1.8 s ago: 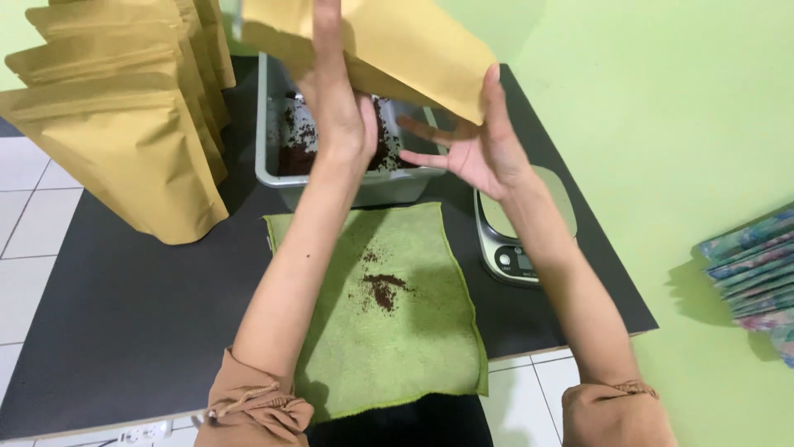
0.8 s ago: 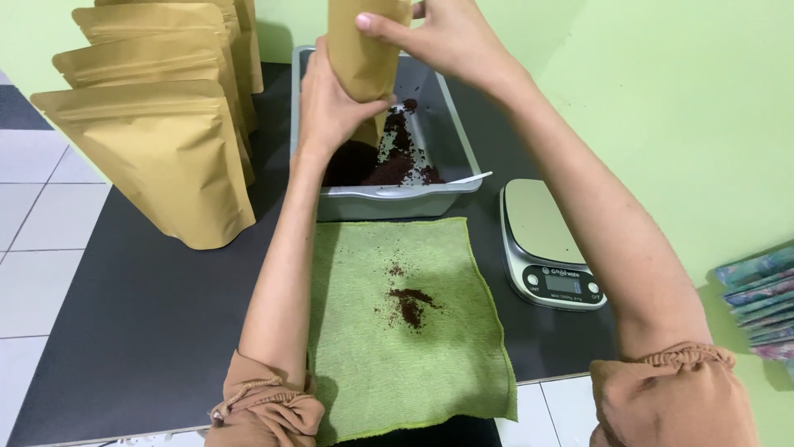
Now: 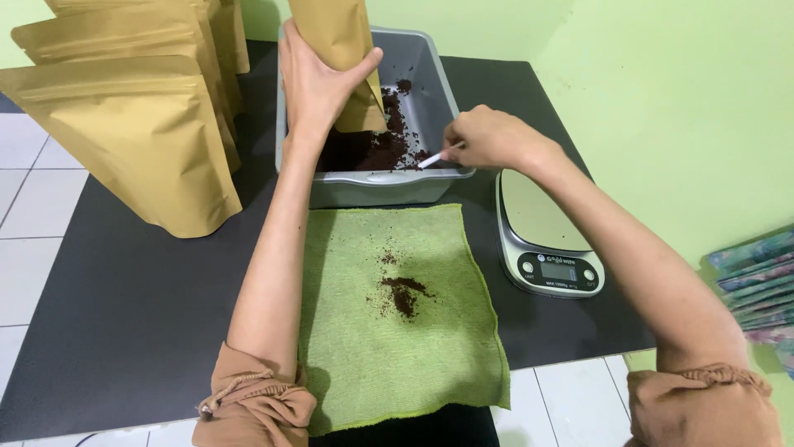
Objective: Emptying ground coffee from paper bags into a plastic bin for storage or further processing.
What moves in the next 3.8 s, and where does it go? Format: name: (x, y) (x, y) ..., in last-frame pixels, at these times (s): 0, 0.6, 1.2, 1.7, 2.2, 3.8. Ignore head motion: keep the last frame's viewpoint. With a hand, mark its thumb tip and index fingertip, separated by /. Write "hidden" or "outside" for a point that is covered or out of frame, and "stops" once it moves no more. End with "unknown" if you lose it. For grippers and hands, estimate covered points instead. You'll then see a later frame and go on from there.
kraft paper pouch: (341, 52) (347, 49) (337, 41) (345, 52) (381, 55) (442, 43)
white plastic spoon: (432, 159) (420, 113) (412, 111) (434, 123) hidden (417, 163)
left hand: (380, 52)/(305, 21) (381, 49)/(289, 3) (373, 53)/(287, 14) (362, 21)/outside (414, 82)/(345, 18) (425, 82)/outside
right hand: (443, 156)/(454, 162) (433, 107)/(433, 116) (429, 108)/(432, 109) (448, 117)/(450, 125) (408, 40)/outside (466, 45)/outside

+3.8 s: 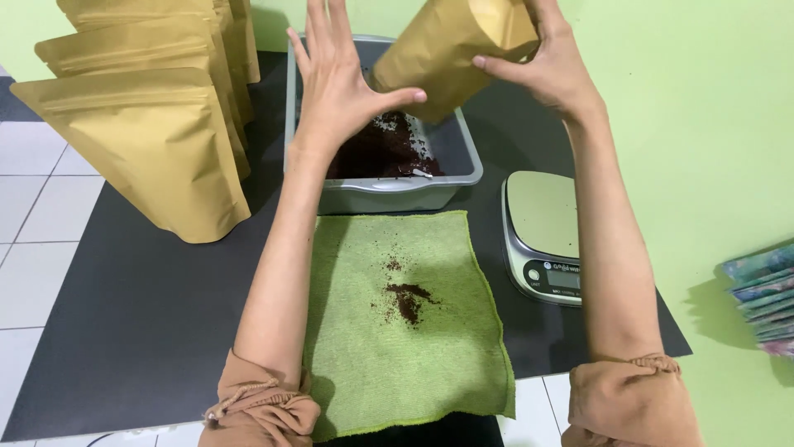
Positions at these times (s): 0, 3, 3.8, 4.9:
kraft paper pouch: (449, 56) (480, 105) stops
kraft paper pouch: (151, 151) (151, 151) (141, 142) (517, 359)
left hand: (431, 94)/outside (78, 10)/(68, 57) (88, 109)/(72, 24) (578, 323)/(516, 322)
right hand: (473, 58)/outside (499, 88)/(534, 96) (247, 62)/(238, 53) (541, 322)/(567, 289)

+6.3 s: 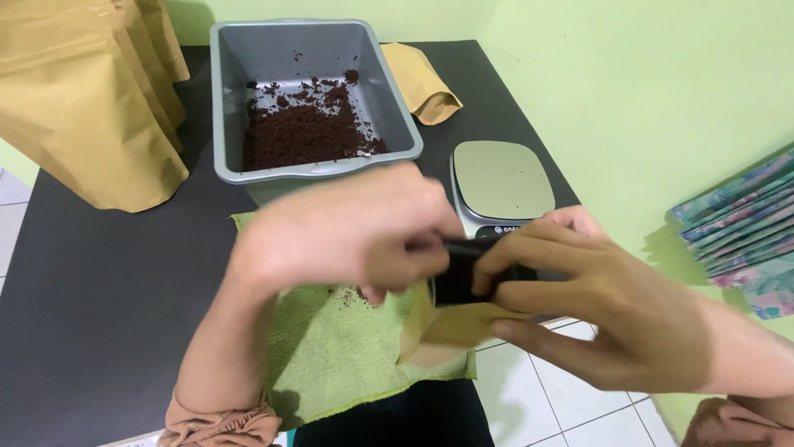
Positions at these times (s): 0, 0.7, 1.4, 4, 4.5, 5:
kraft paper pouch: (457, 310) (530, 196) (376, 58) (349, 36) (291, 53) (375, 29)
left hand: (428, 248)/(401, 275) (534, 279)/outside outside (300, 59)/outside (326, 78)/outside (311, 41)/outside
right hand: (495, 332)/(503, 323) (581, 187)/(605, 137) (552, 106)/(444, 77) outside (305, 47)/(290, 24) (372, 30)/outside

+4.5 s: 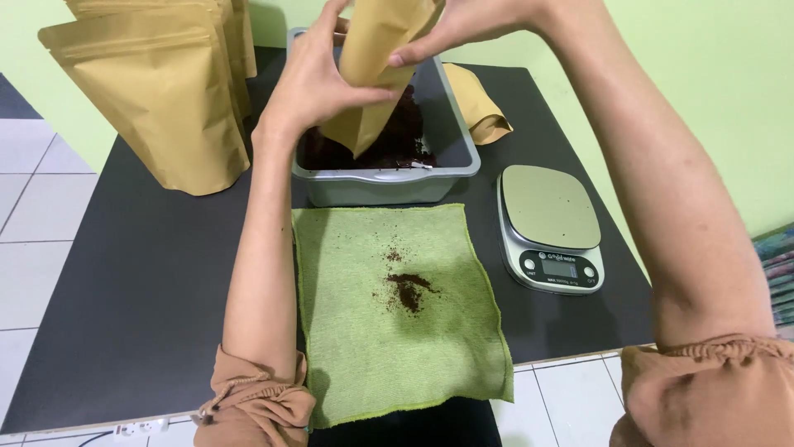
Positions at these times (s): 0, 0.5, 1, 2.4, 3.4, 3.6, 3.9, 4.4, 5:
kraft paper pouch: (376, 68) (457, 54) (422, 57) (445, 42) (477, 78) (495, 76) (580, 37) (525, 58) (459, 51)
left hand: (401, 95)/outside (391, 59)/outside (424, 123)/outside (414, 81)/outside (319, 45)/(305, 66) (307, 43)/(292, 66) (286, 29)/(288, 31) outside outside
right hand: (390, 65)/(375, 41) (452, 54)/(442, 15) (452, 71)/(425, 29) (475, 86)/(460, 15) (530, 127)/(510, 64) (537, 128)/(545, 58) (578, 84)/(637, 41) (546, 61)/(576, 68) outside

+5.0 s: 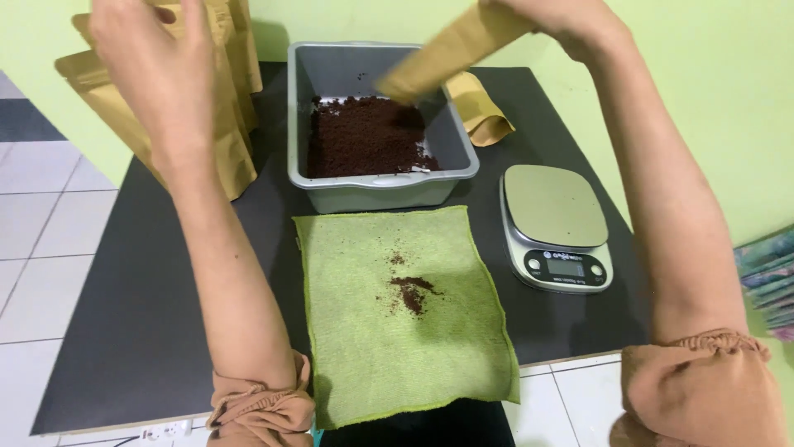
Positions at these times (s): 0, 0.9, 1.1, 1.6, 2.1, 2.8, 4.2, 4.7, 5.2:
kraft paper pouch: (453, 52) (519, 108) (515, 108) (525, 108) (539, 109) stops
kraft paper pouch: (122, 118) (122, 118) (177, 114) (469, 179) (511, 236) (502, 236) stops
left hand: outside/(171, 7) (151, 87)/(95, 56) (132, 71)/(100, 58) (450, 65)/(450, 73) (549, 191)/(539, 206) (556, 190)/(526, 216) (546, 205)/(535, 216) (535, 202)/(499, 203) (518, 195)/(494, 205)
right hand: outside (517, 119)/(554, 109) (535, 95)/(565, 96) (499, 97)/(522, 7) (536, 192)/(550, 161) (509, 214)/(540, 190) (541, 199)/(541, 196) (555, 205)/(552, 208) (555, 199)/(549, 214)

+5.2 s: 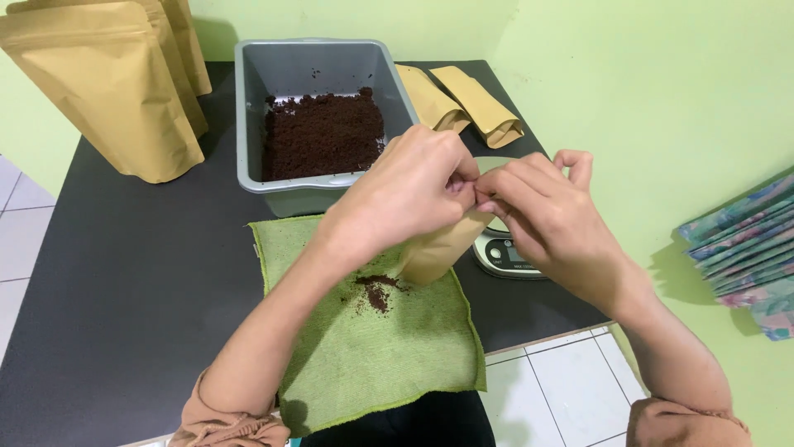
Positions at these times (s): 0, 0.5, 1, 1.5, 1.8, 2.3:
kraft paper pouch: (444, 243) (447, 245) (452, 241) (456, 243) (460, 236) (412, 95)
left hand: (461, 192)/(436, 206) (466, 194)/(455, 205) (443, 172)/(435, 190) (450, 280)/(519, 159) (478, 253)/(518, 173) (374, 24)/(331, 13)
right hand: (495, 196)/(490, 211) (504, 190)/(483, 208) (491, 270)/(495, 264) (461, 282)/(496, 262) (478, 249)/(497, 228) (537, 187)/(493, 132)

